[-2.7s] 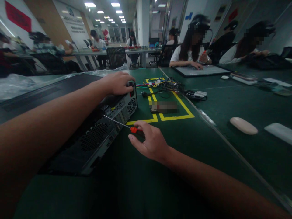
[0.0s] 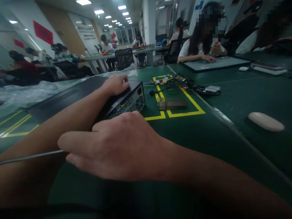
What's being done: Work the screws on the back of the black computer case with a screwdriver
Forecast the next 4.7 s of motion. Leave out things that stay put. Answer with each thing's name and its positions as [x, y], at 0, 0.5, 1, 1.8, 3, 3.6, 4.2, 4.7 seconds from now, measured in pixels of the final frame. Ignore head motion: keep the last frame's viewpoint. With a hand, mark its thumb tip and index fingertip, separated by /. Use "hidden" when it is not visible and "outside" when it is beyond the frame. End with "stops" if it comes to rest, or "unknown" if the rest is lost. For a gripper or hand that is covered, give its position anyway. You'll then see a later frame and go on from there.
screwdriver with orange and black handle: [60, 151] [60, 152] [138, 113] [142, 124] [139, 126] stops
left hand: [127, 85]/[128, 84] [127, 84]/[127, 84] [128, 85]/[128, 84] [126, 84]/[128, 84] [142, 93]/[145, 83] [141, 89]/[144, 82] [140, 88]/[142, 83] [143, 89]/[142, 82]
right hand: [61, 175]/[71, 172] [55, 171]/[75, 175] [136, 112]/[137, 112] [142, 128]/[140, 123] [139, 130]/[139, 124] [140, 128]/[138, 124] stops

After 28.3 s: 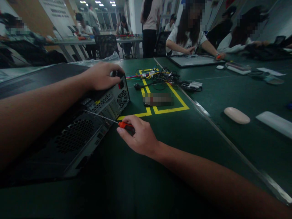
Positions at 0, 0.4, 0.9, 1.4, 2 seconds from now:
right hand: [116, 129]/[120, 123] [116, 128]/[119, 124] [116, 127]/[118, 122] [122, 128]/[120, 124] [122, 129]/[120, 123]

